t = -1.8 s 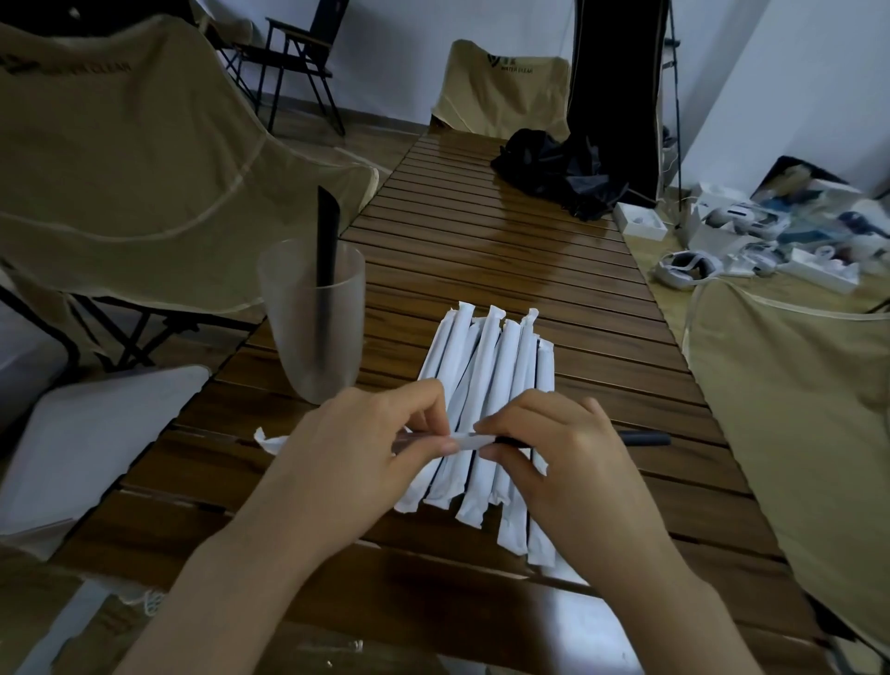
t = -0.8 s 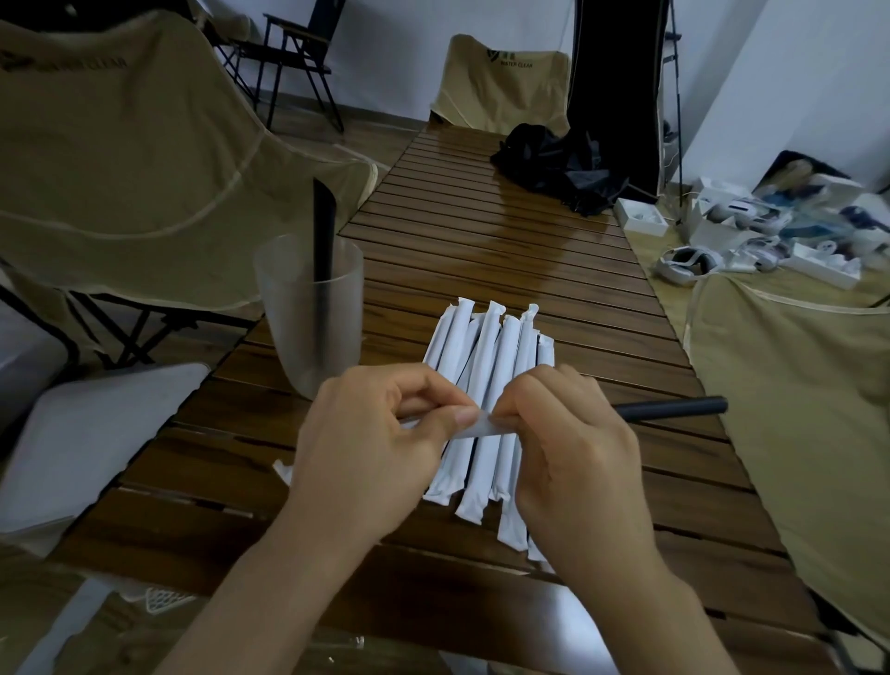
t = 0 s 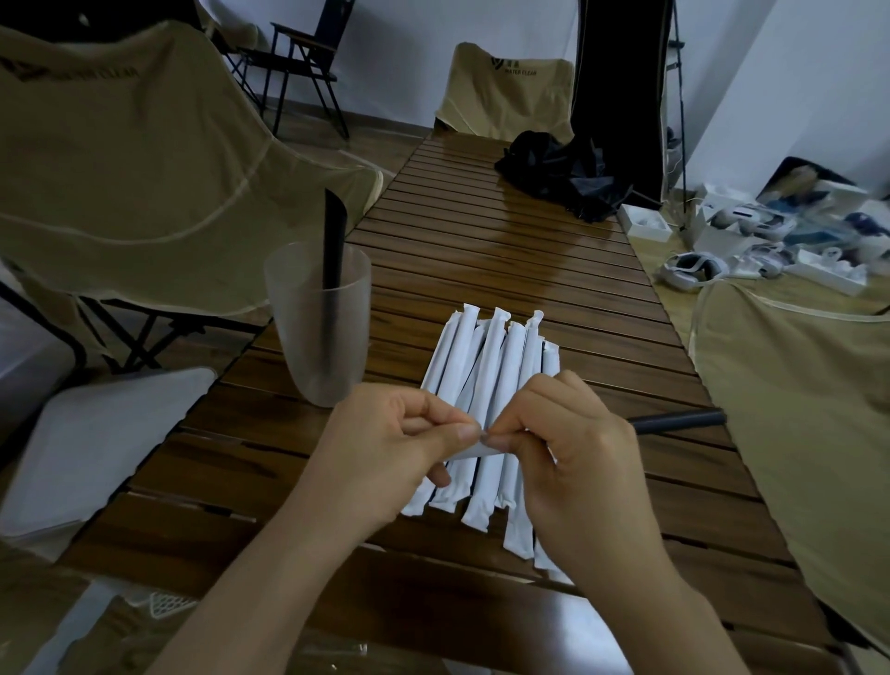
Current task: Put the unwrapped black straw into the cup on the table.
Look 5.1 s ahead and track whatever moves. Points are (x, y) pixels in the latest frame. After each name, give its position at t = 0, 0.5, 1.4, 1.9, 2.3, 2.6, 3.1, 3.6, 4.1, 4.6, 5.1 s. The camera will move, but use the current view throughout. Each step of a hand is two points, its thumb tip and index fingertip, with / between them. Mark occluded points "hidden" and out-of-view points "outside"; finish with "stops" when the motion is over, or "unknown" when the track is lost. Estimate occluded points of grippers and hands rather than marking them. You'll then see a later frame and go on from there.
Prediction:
black straw: (542, 437) (537, 435) (570, 437) (570, 469) (559, 490) (559, 489) (534, 472) (554, 469) (568, 477) (572, 485) (595, 468)
white paper straw wrapper: (462, 450) (460, 448) (466, 449) (463, 449) (454, 452) (441, 454) (431, 454) (443, 459) (443, 461) (440, 448) (457, 461)
left hand: (474, 421)/(478, 423) (473, 420)/(476, 419) (506, 427)/(484, 469) (522, 452)/(507, 455) (501, 457)/(490, 451) (485, 463)/(476, 448) (477, 459)/(472, 446) (483, 456)/(480, 454) (482, 457)/(479, 463) (497, 458)/(488, 447) (478, 427)/(478, 467)
right hand: (510, 425)/(498, 446) (512, 425)/(494, 443) (522, 412)/(522, 425) (546, 401)/(544, 414) (574, 388)/(573, 401) (604, 417)/(596, 419) (504, 440)/(494, 416) (492, 470)/(484, 459) (507, 449)/(491, 465) (516, 431)/(496, 448) (487, 427)/(477, 444)

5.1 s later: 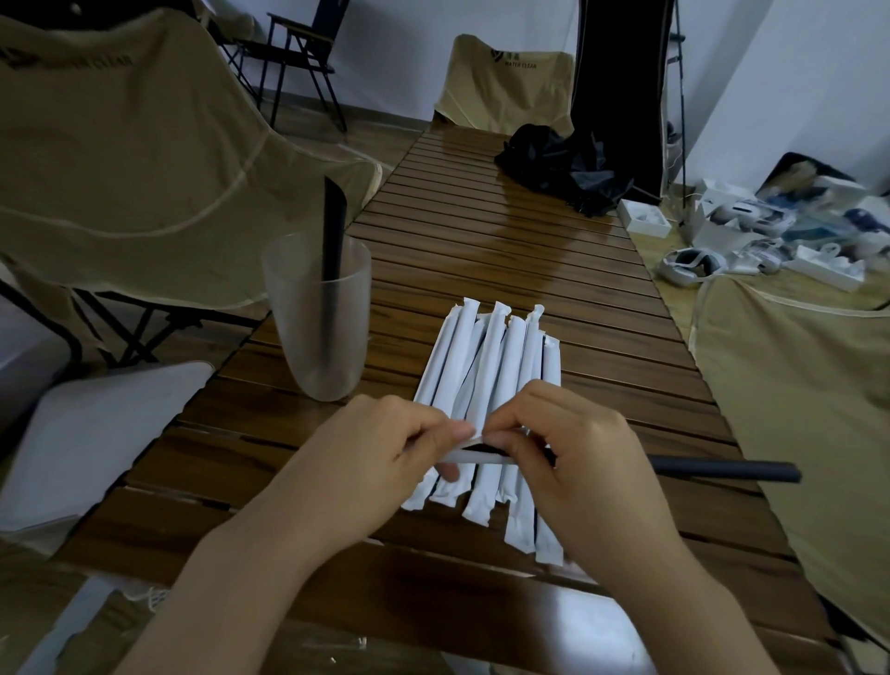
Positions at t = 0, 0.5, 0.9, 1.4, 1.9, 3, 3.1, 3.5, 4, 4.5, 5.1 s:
black straw: (598, 462) (611, 479) (615, 476) (617, 505) (608, 474) (542, 439) (546, 439) (587, 439) (598, 445) (618, 447) (636, 463)
white paper straw wrapper: (459, 455) (433, 436) (444, 441) (440, 446) (433, 448) (418, 420) (422, 422) (416, 434) (424, 438) (431, 442) (437, 439)
left hand: (481, 420)/(480, 461) (498, 438)/(507, 440) (500, 447)/(496, 456) (497, 470)/(486, 448) (485, 443)/(477, 472) (458, 421)/(448, 436) (466, 428)/(455, 450) (456, 432)/(450, 423) (478, 446)/(468, 418) (477, 452)/(475, 436) (492, 447)/(479, 434)
right hand: (490, 421)/(478, 438) (521, 421)/(503, 439) (524, 409)/(509, 421) (531, 401)/(520, 409) (523, 405)/(521, 421) (524, 422)/(517, 394) (482, 452)/(472, 425) (515, 452)/(496, 438) (475, 447)/(455, 438) (490, 420)/(473, 440) (496, 419)/(488, 434)

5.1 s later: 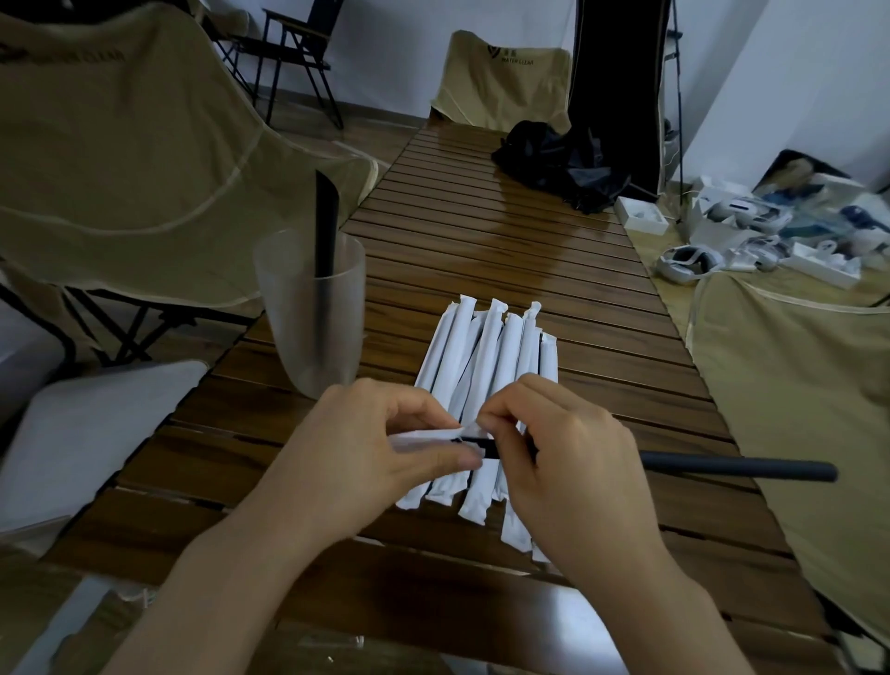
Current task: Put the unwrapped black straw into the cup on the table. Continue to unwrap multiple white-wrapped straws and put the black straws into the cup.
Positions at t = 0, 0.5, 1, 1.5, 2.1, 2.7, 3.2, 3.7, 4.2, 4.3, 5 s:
black straw: (633, 461) (648, 469) (651, 474) (657, 465) (652, 484) (683, 496) (728, 505) (539, 350) (383, 172) (360, 184) (282, 272)
white paper straw wrapper: (431, 437) (445, 430) (448, 434) (447, 437) (438, 398) (418, 412) (474, 431) (502, 448) hidden hidden hidden
left hand: (487, 445)/(475, 432) (488, 436)/(475, 438) (490, 443)/(479, 436) (492, 449)/(480, 441) (446, 403)/(446, 383) (416, 419)/(401, 393) (467, 435)/(454, 402) (380, 404)/(388, 387) (280, 386)/(296, 371) (272, 380)/(287, 366) (284, 388)/(304, 369)
right hand: (492, 417)/(484, 432) (496, 410)/(493, 423) (496, 412)/(493, 431) (483, 417)/(479, 432) (490, 414)/(490, 424) (515, 388)/(538, 437) (567, 399)/(559, 397) (553, 343)/(537, 324) (444, 154)/(420, 120) (431, 134)/(403, 101) (395, 402)/(395, 359)

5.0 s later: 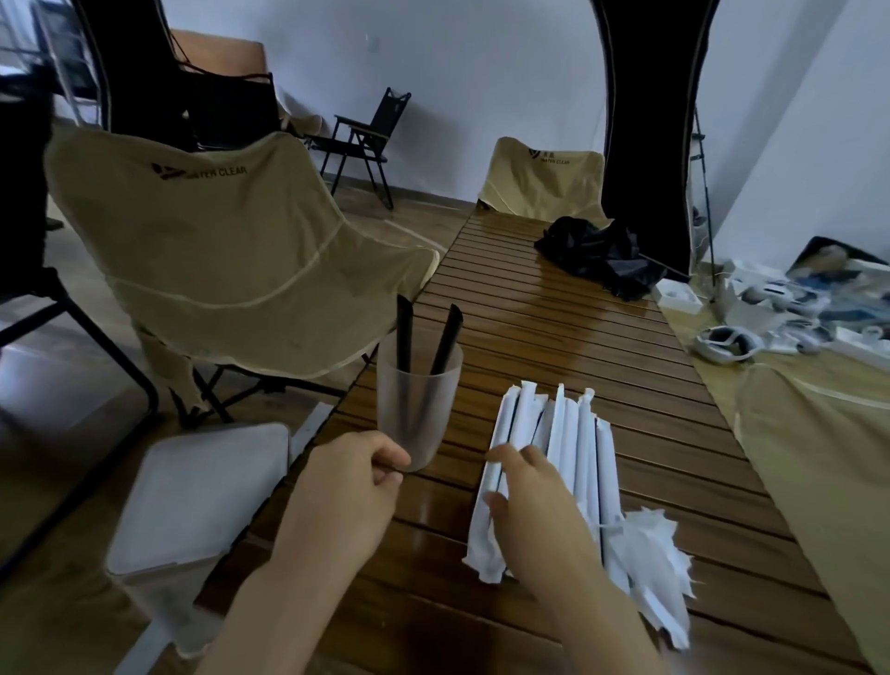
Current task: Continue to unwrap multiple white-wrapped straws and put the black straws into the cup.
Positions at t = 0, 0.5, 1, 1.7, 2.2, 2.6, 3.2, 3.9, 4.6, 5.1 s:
black straw in white wrapper: (517, 443) (542, 462) (614, 406) (471, 486) (425, 525) (402, 510) (408, 470) (420, 470) (423, 521) (418, 522)
left hand: (397, 465)/(414, 449) (447, 505)/(462, 491) (517, 511)/(535, 482) (590, 508)/(577, 503) (543, 488)/(540, 500) (523, 496)/(523, 507) (513, 543)/(525, 534) (532, 571)/(547, 549) (541, 524)/(552, 509) (525, 530)/(522, 520)
right hand: (483, 482)/(480, 443) (510, 533)/(511, 494) (625, 469)/(625, 441) (619, 507)/(609, 521) (589, 502)/(573, 519) (570, 507)/(550, 522) (548, 518)/(544, 528) (563, 517)/(553, 530) (548, 499)/(540, 512) (547, 523)/(538, 531)

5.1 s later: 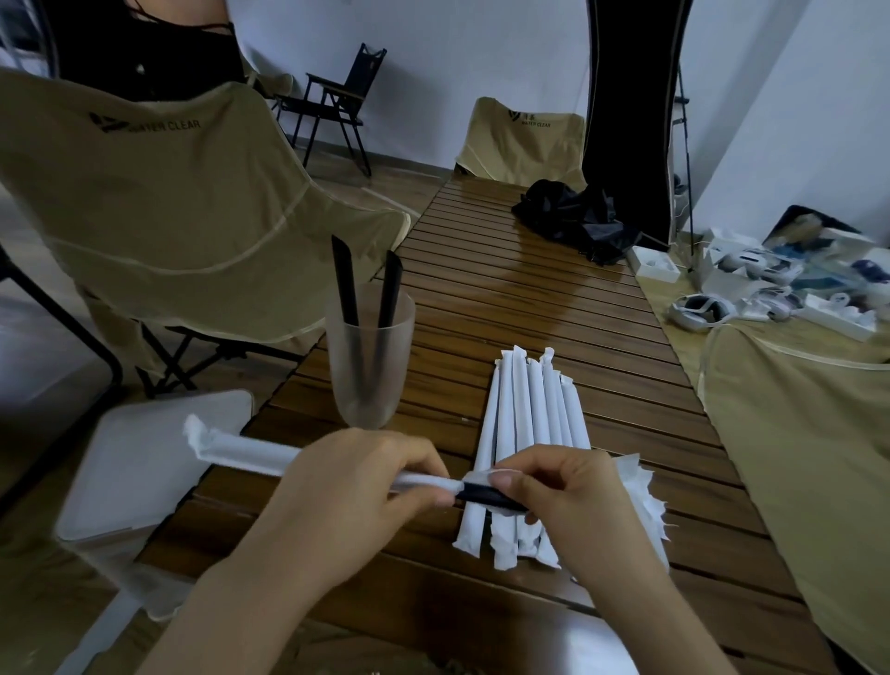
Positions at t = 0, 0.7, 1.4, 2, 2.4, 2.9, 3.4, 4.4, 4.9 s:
black straw in white wrapper: (362, 473) (329, 458) (386, 469) (384, 484) (385, 479) (382, 496) (388, 490) (414, 483) (416, 487)
left hand: (466, 477)/(467, 469) (439, 457)/(450, 440) (449, 471)/(455, 457) (440, 455)/(430, 487) (456, 481)/(460, 473) (453, 465)/(448, 476) (472, 469)/(465, 475) (477, 485)/(476, 469) (477, 480)/(472, 475)
right hand: (494, 472)/(483, 478) (607, 471)/(603, 460) (505, 481)/(489, 477) (479, 491)/(462, 471) (499, 467)/(479, 482) (502, 472)/(481, 487) (482, 474)/(466, 494) (506, 474)/(496, 487) (508, 468)/(497, 474)

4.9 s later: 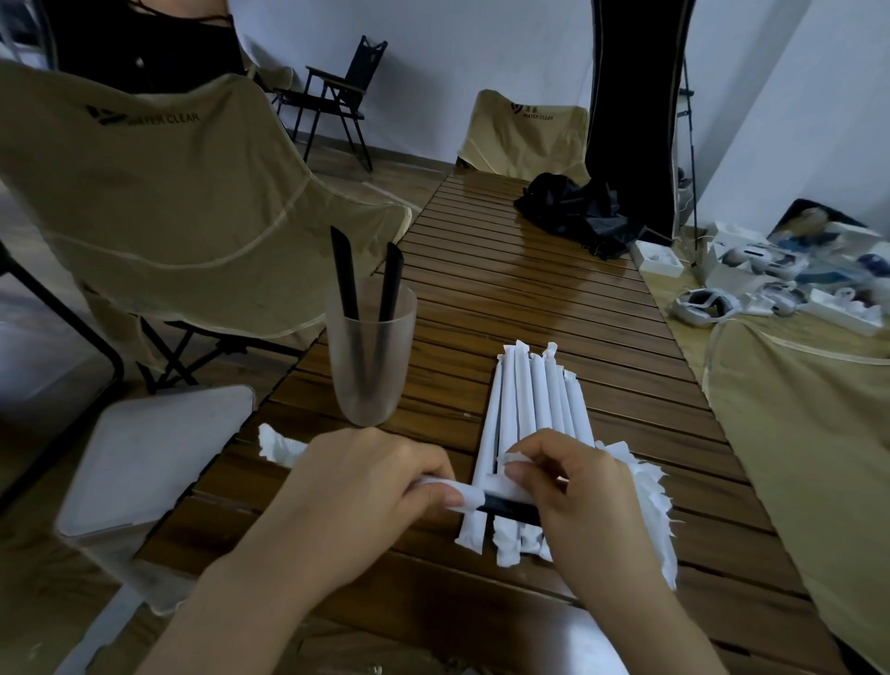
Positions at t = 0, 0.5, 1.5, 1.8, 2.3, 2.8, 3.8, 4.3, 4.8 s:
black straw in white wrapper: (417, 483) (417, 473) (445, 459) (443, 466) (448, 472) (455, 480) (456, 480) (467, 475) (496, 469)
left hand: (480, 476)/(474, 472) (466, 477)/(453, 464) (449, 453)/(450, 444) (451, 457)/(460, 436) (467, 457)/(462, 454) (457, 447)/(454, 463) (473, 448)/(476, 450) (483, 466)/(481, 467) (471, 440)/(475, 448)
right hand: (511, 464)/(499, 470) (615, 469)/(607, 476) (503, 478)/(492, 466) (478, 474)/(472, 469) (477, 474)/(481, 479) (505, 457)/(481, 478) (489, 464)/(476, 478) (481, 461)/(479, 468) (518, 445)/(491, 469)

